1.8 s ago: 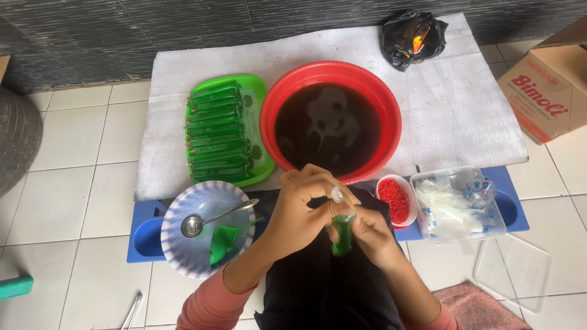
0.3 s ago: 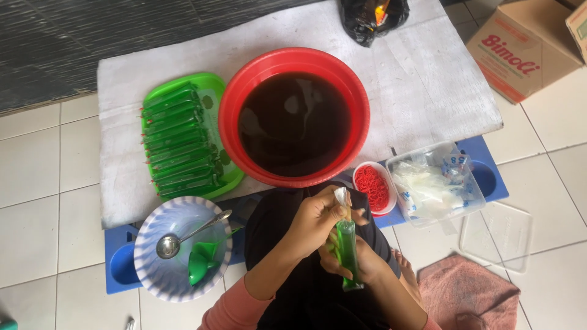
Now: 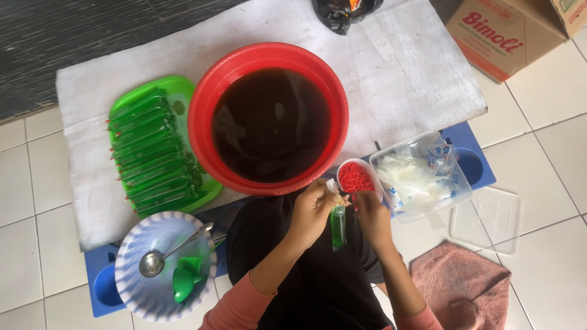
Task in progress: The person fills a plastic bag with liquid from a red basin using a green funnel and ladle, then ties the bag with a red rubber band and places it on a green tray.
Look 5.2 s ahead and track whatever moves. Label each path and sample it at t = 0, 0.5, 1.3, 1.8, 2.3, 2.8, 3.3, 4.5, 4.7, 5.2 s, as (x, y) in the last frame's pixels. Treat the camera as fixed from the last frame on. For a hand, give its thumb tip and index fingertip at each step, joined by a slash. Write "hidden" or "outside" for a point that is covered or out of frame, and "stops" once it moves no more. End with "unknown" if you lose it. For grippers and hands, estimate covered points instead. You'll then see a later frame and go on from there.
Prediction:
plastic bag of green liquid: (338, 223) (340, 208) (327, 235) (284, 294) (275, 327) (317, 327) (282, 292) outside (277, 261) (284, 230)
red rubber band: hidden hidden (343, 197) (305, 253) (303, 269) (294, 278) (285, 287) (291, 271) (291, 273) (293, 276)
left hand: (341, 193)/(342, 206) (346, 188)/(336, 199) (336, 223)/(335, 232) (293, 264)/(299, 265) (286, 271)/(293, 270) (277, 274)/(286, 280) (282, 264)/(290, 261) (251, 271)/(261, 270) (274, 281)/(275, 284) (275, 272)/(288, 277)
right hand: (358, 197)/(358, 195) (359, 173)/(358, 172) (353, 194)/(350, 200) (316, 248)/(316, 253) (336, 253)/(334, 259) (304, 270)/(289, 282) (284, 310)/(284, 328) (332, 268)/(330, 274) (286, 303)/(279, 297) (278, 265)/(280, 258)

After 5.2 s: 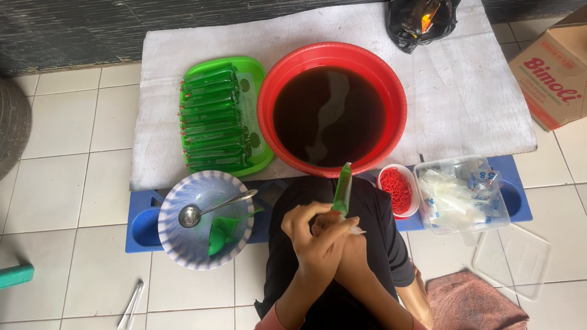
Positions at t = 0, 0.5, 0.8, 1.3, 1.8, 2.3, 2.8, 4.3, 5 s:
plastic bag of green liquid: (343, 193) (328, 231) (339, 213) (325, 197) (307, 233) (304, 223) (305, 221) (311, 220) (307, 225)
red rubber band: (353, 227) (353, 231) (349, 221) (332, 231) hidden hidden hidden hidden (311, 215)
left hand: (343, 216)/(356, 220) (316, 203)/(320, 207) (340, 220)/(340, 223) (321, 230)/(318, 204) (299, 270)/(320, 226) (297, 243)/(310, 217) (305, 219)/(305, 216) (291, 215)/(305, 219) (294, 217)/(294, 217)
right hand: (319, 232)/(322, 227) (380, 228)/(382, 252) (365, 222)/(342, 208) (325, 238)/(338, 239) (310, 264)/(320, 250) (307, 234)/(315, 231) (309, 222)/(308, 219) (313, 208)/(303, 203) (306, 209)/(312, 197)

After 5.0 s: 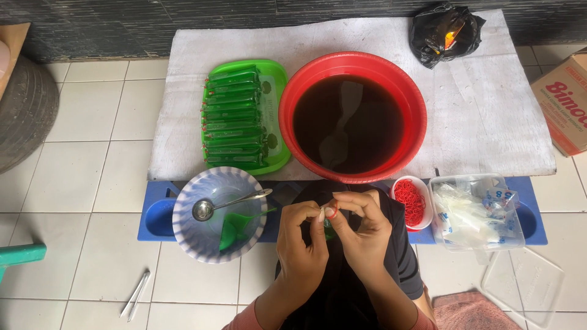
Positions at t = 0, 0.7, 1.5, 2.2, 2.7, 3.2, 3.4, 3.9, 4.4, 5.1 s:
plastic bag of green liquid: (328, 223) (328, 227) (322, 226) (303, 234) (297, 220) (314, 218) (314, 220) (317, 230) (323, 226) (312, 222)
red rubber band: (333, 214) (327, 214) (320, 214) (315, 209) (309, 207) (315, 210) (317, 211) (323, 214) (336, 214) (318, 214)
left hand: (318, 214)/(318, 214) (318, 205)/(327, 207) (308, 219)/(314, 223) (291, 208)/(296, 216) (299, 206)/(299, 199) (322, 213)/(332, 204) (325, 209)/(330, 205) (312, 211)/(316, 217) (314, 209)/(320, 218) (296, 192)/(308, 185)
right hand: (327, 208)/(335, 197) (352, 208)/(339, 189) (344, 203)/(328, 198) (335, 178)/(329, 177) (313, 210)/(325, 180) (333, 211)/(324, 207) (341, 213)/(330, 192) (347, 219)/(328, 209) (361, 208)/(356, 190) (320, 221)/(321, 195)

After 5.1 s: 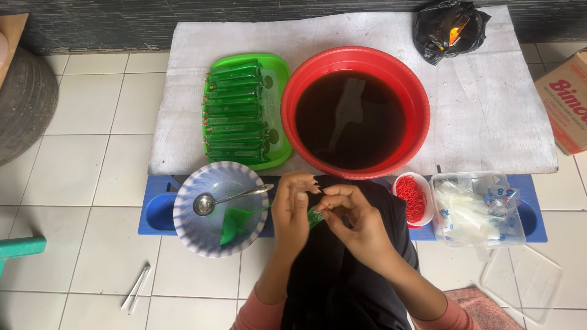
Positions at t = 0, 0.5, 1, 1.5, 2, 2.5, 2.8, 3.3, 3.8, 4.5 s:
plastic bag of green liquid: (315, 217) (313, 212) (318, 230) (321, 229) (332, 249) (342, 254) (345, 265) (352, 242) (348, 228) (345, 226)
red rubber band: (320, 210) (332, 210) (331, 216) hidden hidden hidden hidden (357, 240) (351, 217) (352, 220)
left hand: (299, 187)/(311, 181) (330, 207)/(336, 203) (325, 216)/(334, 212) (328, 223)/(337, 218) (331, 221)/(342, 208) (331, 219)/(338, 218) (342, 234)/(343, 232) (350, 235)/(348, 241) (339, 217)/(339, 228) (337, 220)/(344, 235)
right hand: (322, 216)/(323, 191) (334, 214)/(335, 187) (330, 223)/(331, 197) (341, 223)/(334, 211) (339, 220)/(332, 225) (352, 227)/(332, 218) (352, 241)/(335, 222) (361, 219)/(371, 244) (369, 223)/(343, 210) (357, 218)/(343, 206)

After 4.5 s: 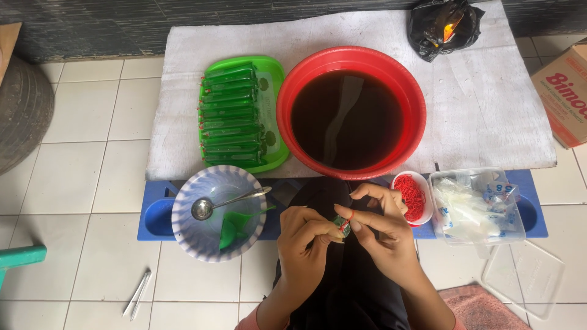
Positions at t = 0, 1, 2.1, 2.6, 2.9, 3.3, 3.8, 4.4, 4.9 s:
plastic bag of green liquid: (341, 227) (331, 236) (224, 139) (227, 123) (227, 121) hidden hidden hidden hidden
red rubber band: (348, 221) hidden (195, 144) hidden hidden hidden hidden hidden hidden
left hand: (332, 222)/(339, 237) (307, 226)/(348, 223) (197, 143)/(187, 139) (218, 122)/(205, 113) (219, 123)/(203, 112) (278, 115)/(266, 95) (447, 197)/(456, 185) (461, 222)/(472, 206) (465, 218)/(471, 212)
right hand: (353, 219)/(339, 207) (340, 223)/(341, 227) (245, 133)/(254, 129) (250, 128)/(244, 107) (244, 131)/(242, 105) (286, 107)/(282, 101) (481, 221)/(484, 212) (471, 202)/(473, 202) (510, 194)/(519, 184)

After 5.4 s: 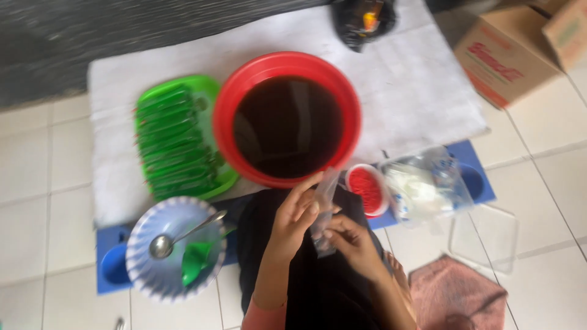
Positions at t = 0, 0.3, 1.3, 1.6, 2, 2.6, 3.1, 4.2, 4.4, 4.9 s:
empty clear plastic bag: (324, 211) (209, 275) (165, 263) (174, 259) (175, 260) (188, 264) (190, 266) (161, 289) (162, 285) hidden
green funnel: (197, 254) (193, 247) (175, 222) (172, 226) (169, 229) (184, 230) (187, 229) (145, 270) (144, 263) (236, 167)
green plastic ladle: (191, 270) (191, 270) (191, 270) (191, 270) (191, 270) (191, 270) (191, 270) (196, 255) (189, 246) (284, 104)
left hand: (318, 206)/(324, 176) (190, 264)/(175, 237) (171, 262)/(169, 262) (178, 257)/(178, 256) (174, 257)/(178, 256) (188, 256)/(187, 251) (187, 257)/(186, 251) (155, 284)/(133, 278) (155, 279)/(132, 274) (240, 183)/(218, 171)
right hand: (325, 233)/(320, 229) (218, 274)/(230, 273) (189, 229)/(188, 228) (187, 234)/(184, 232) (183, 243)/(180, 242) (197, 236)/(193, 236) (201, 228)/(198, 226) (221, 240)/(217, 243) (209, 235)/(204, 234) (318, 100)/(314, 98)

